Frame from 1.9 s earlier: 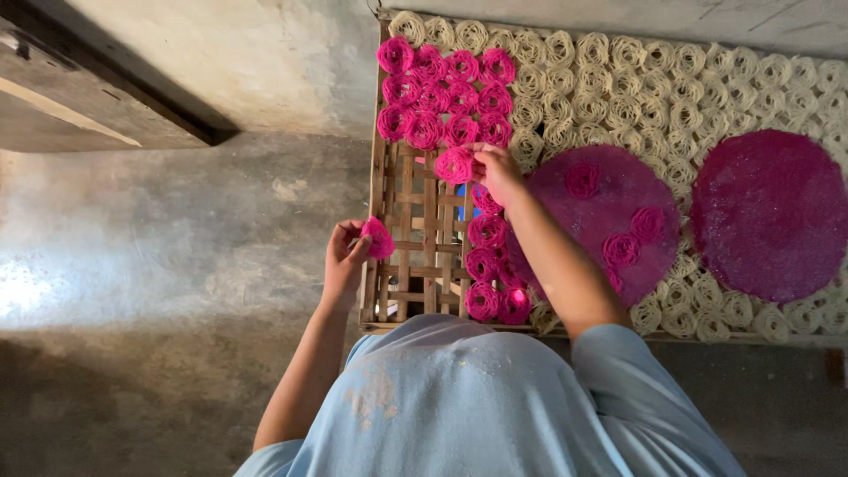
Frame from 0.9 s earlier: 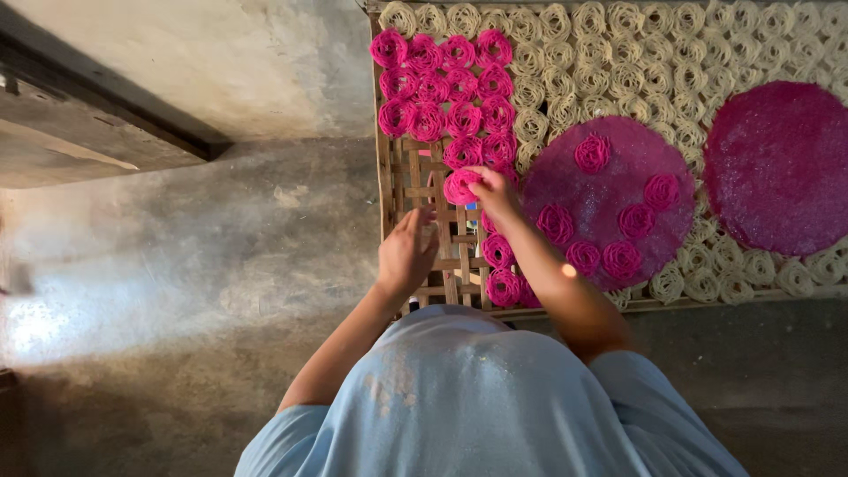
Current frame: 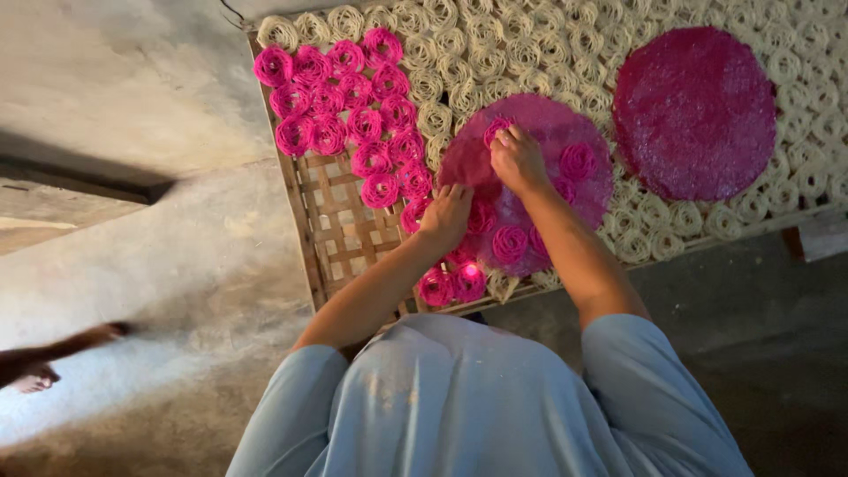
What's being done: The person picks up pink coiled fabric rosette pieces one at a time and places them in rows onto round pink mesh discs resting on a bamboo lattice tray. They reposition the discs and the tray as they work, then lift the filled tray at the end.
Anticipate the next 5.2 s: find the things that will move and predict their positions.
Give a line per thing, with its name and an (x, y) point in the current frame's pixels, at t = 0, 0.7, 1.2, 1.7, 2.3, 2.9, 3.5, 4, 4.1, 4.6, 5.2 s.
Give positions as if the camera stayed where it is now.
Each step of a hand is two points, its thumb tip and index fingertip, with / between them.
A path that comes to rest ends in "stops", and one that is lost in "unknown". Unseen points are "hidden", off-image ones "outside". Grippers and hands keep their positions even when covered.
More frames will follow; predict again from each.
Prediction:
pink coiled rosette: (500, 133) (482, 139) (384, 217) stops
pink coiled rosette: (477, 215) (429, 253) (298, 268) (402, 242) (395, 244) stops
pink coiled rosette: (509, 242) (509, 242) (509, 242) (509, 242) (511, 245) (513, 247) (504, 296) (351, 328) (348, 328) (421, 297) (404, 305)
pink coiled rosette: (541, 241) (541, 241) (541, 241) (541, 241) (541, 241) (549, 237) (590, 209) (395, 278) stops
left hand: (464, 211)/(469, 191) (417, 249)/(412, 234) (295, 265)/(287, 253) (373, 264)/(375, 235) (372, 269)/(376, 252) (497, 233)/(506, 217) (499, 291)/(491, 277) (348, 326)/(345, 317) (345, 324)/(342, 314) (390, 331)/(400, 312) (397, 289)/(406, 273)
right hand: (490, 145)/(493, 142) (489, 132)/(491, 117) (392, 217)/(384, 196) (414, 238)/(405, 232) (481, 243)/(486, 223) (538, 245)/(546, 235) (596, 202)/(594, 195) (409, 266)/(404, 252) (409, 263)/(404, 248) (426, 293)/(419, 285) (489, 255)/(493, 237)

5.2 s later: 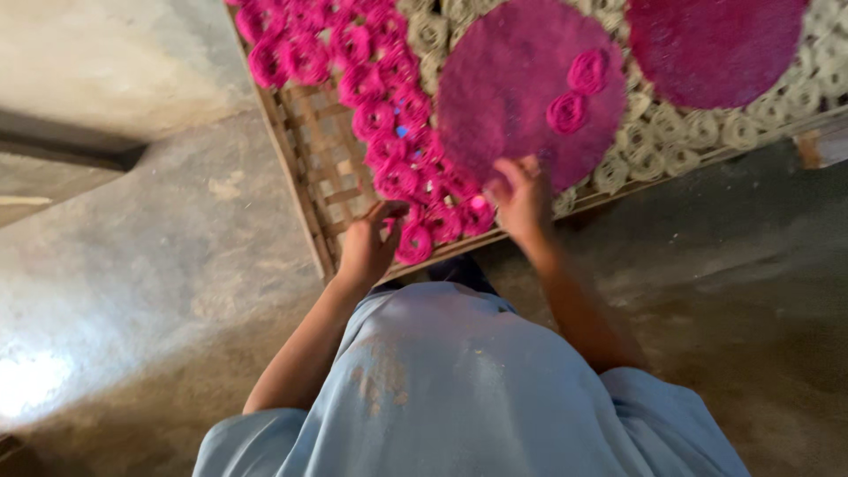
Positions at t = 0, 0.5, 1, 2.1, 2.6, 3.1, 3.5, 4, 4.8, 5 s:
pink coiled rosette: (567, 113) (562, 114) (572, 113) (286, 160) (278, 98) stops
pink coiled rosette: (588, 70) (580, 72) (614, 3) (325, 92) stops
light magenta mesh disc: (531, 95) (531, 95) (531, 95) (531, 95) (531, 95) (531, 95) (518, 105) (681, 12) outside outside
dark magenta mesh disc: (716, 37) (716, 37) (716, 37) (716, 37) (716, 37) (716, 37) (716, 37) (812, 67) outside outside
left hand: (400, 225)/(408, 207) (543, 121)/(541, 95) (574, 123)/(575, 103) (299, 175)/(271, 147) (278, 222)/(262, 197) (291, 235)/(282, 214) (344, 200)/(339, 182) (429, 197)/(424, 178) (588, 93)/(587, 73) (646, 83)/(646, 63)
right hand: (494, 184)/(498, 164) (579, 90)/(580, 81) outside (301, 134)/(301, 143) (285, 81)/(280, 70) (467, 53)/(478, 28) (608, 78)/(613, 76) outside outside outside

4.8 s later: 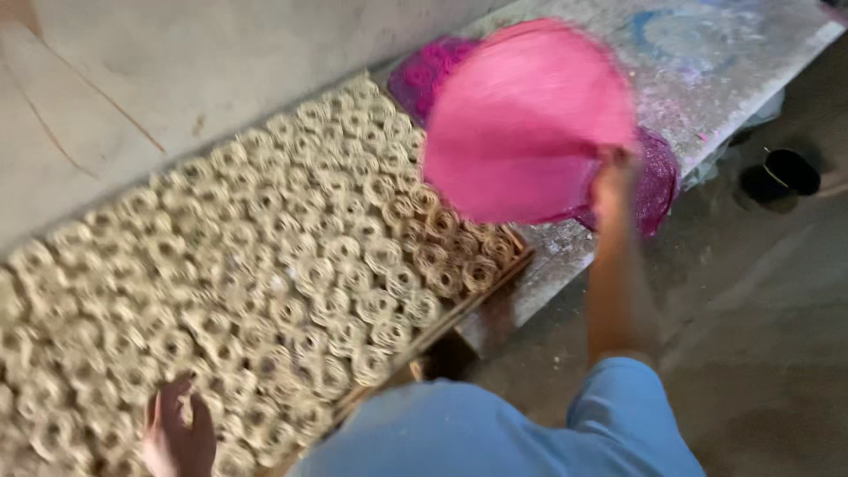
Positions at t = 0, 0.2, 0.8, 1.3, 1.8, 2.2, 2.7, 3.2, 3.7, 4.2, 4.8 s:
light magenta mesh disc: (530, 122) (625, 146) (614, 179) (614, 179) (614, 179) (614, 179) (614, 179) hidden hidden hidden hidden
dark magenta mesh disc: (595, 229) (630, 225) hidden hidden hidden hidden hidden hidden hidden hidden hidden
translucent magenta mesh disc: (431, 77) (431, 77) (462, 84) (512, 115) (520, 137) (543, 114) (558, 52) (294, 276) outside outside outside
left hand: (194, 391)/(186, 374) (235, 370)/(226, 352) (260, 374)/(250, 359) (382, 250)/(380, 234) (464, 137)/(458, 126) (522, 69)/(510, 53) outside (131, 271)/(135, 245) outside outside outside
right hand: (602, 142)/(621, 136) (690, 152)/(711, 153) (492, 118)/(505, 115) (570, 127)/(568, 128) (560, 187)/(562, 190) (549, 177)/(549, 176) (520, 113)/(496, 101) (365, 211)/(336, 209) (136, 346)/(116, 335) (133, 392)/(117, 389) (63, 453)/(48, 456)

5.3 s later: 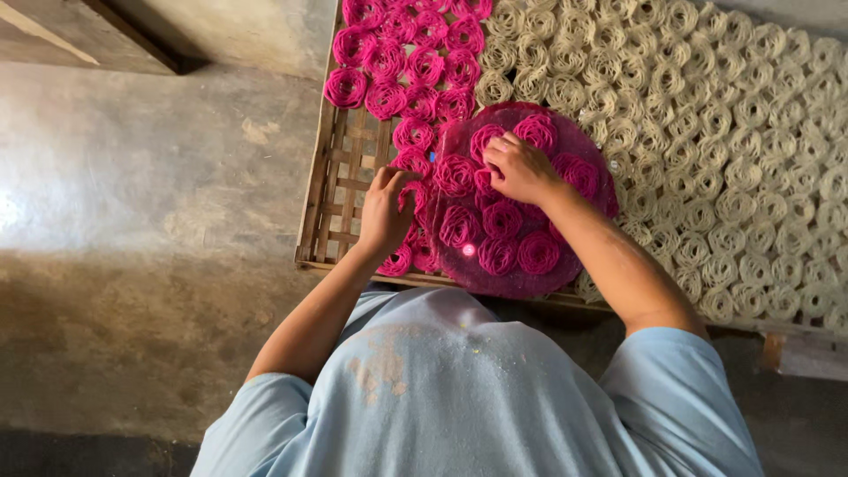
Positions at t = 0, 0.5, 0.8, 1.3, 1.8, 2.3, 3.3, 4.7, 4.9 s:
pink coiled rosette: hidden hidden (539, 187) (543, 190) (391, 133) (379, 134) stops
left hand: (411, 194)/(419, 177) (460, 185)/(466, 167) (473, 199)/(481, 180) (428, 195)/(434, 176) (315, 215)/(313, 198) (311, 209)/(313, 192) (380, 208)/(386, 190) (539, 112)/(521, 106) (547, 115)/(533, 106)
right hand: (494, 170)/(493, 162) (505, 183)/(497, 176) (530, 216)/(526, 208) (547, 187)/(543, 183) (396, 124)/(393, 117) (400, 133)/(402, 108) (539, 132)/(544, 134) (526, 187)/(526, 175) (532, 190)/(536, 183)

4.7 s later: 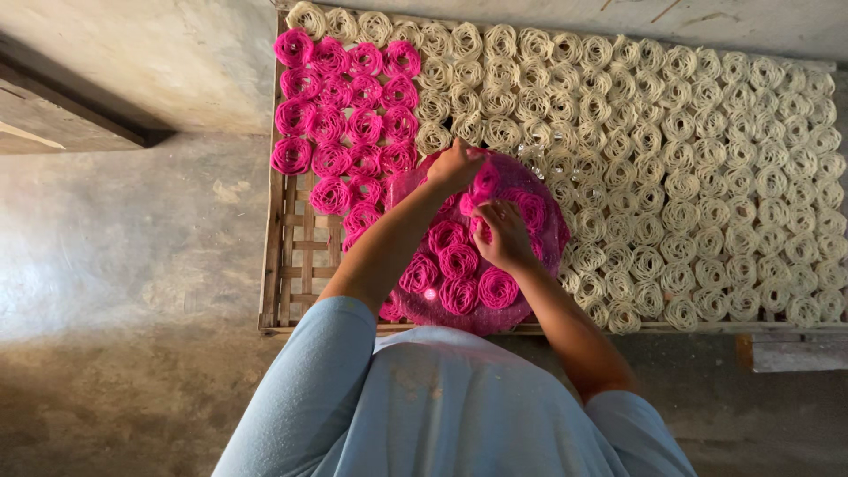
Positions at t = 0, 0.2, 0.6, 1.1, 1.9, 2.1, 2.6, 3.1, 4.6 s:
pink coiled rosette: (480, 219) (491, 226) (553, 204) (329, 187) (294, 200) stops
pink coiled rosette: (485, 179) (484, 178) (493, 170) (273, 273) (274, 247) (326, 225) stops
left hand: (483, 151)/(467, 146) (490, 153)/(478, 145) (487, 162)/(487, 146) (268, 266)/(264, 251) (241, 238)/(263, 224) (280, 240)/(285, 223) (271, 255)/(276, 243) (310, 257)/(312, 244) (396, 259)/(399, 242)
right hand: (479, 223)/(476, 213) (485, 226)/(487, 219) (558, 189)/(563, 178) (335, 169)/(329, 155) (306, 217)/(296, 216) (343, 215)/(342, 209) (348, 223)/(347, 209) (438, 207)/(440, 197) (507, 222)/(516, 223)

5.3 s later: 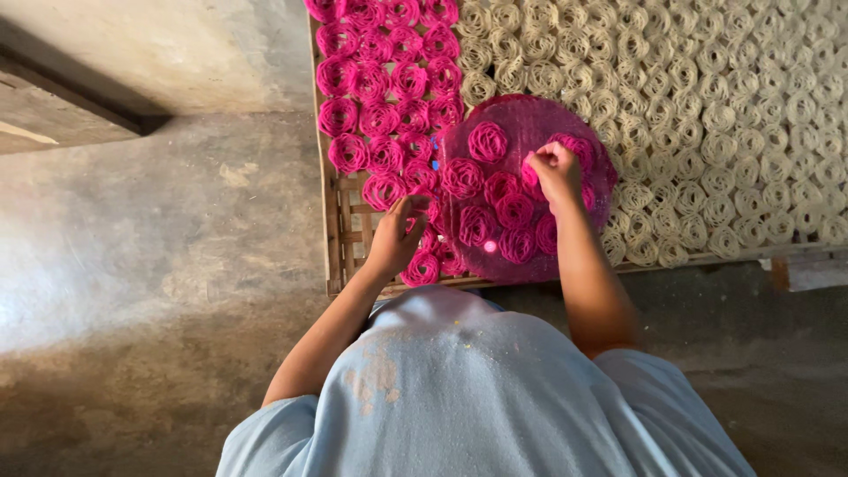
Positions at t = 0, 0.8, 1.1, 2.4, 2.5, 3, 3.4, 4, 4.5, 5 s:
pink coiled rosette: (535, 172) (399, 206) (378, 189) hidden hidden hidden hidden hidden hidden hidden
pink coiled rosette: hidden hidden hidden (548, 150) (545, 149) (541, 147) (537, 148) (618, 199) (613, 226) (614, 219)
pink coiled rosette: hidden hidden hidden (574, 197) (574, 197) (574, 197) (574, 197) (574, 197) (576, 197) (594, 197)
left hand: (425, 216)/(425, 201) (385, 204)/(391, 196) (347, 217)/(346, 202) (528, 189)/(531, 177) (531, 180)/(535, 167) (521, 165)/(527, 144) (518, 166)/(523, 144) (541, 184)/(543, 175) (545, 189)/(547, 182) (568, 228)/(571, 217)
right hand: (527, 155)/(533, 156) (415, 191)/(409, 189) (382, 178)/(380, 175) (559, 146)/(556, 135) (555, 146)/(554, 135) (554, 143)/(550, 147) (563, 151)/(551, 147) (631, 193)/(628, 189) (626, 222)/(622, 215) (634, 212)/(630, 205)

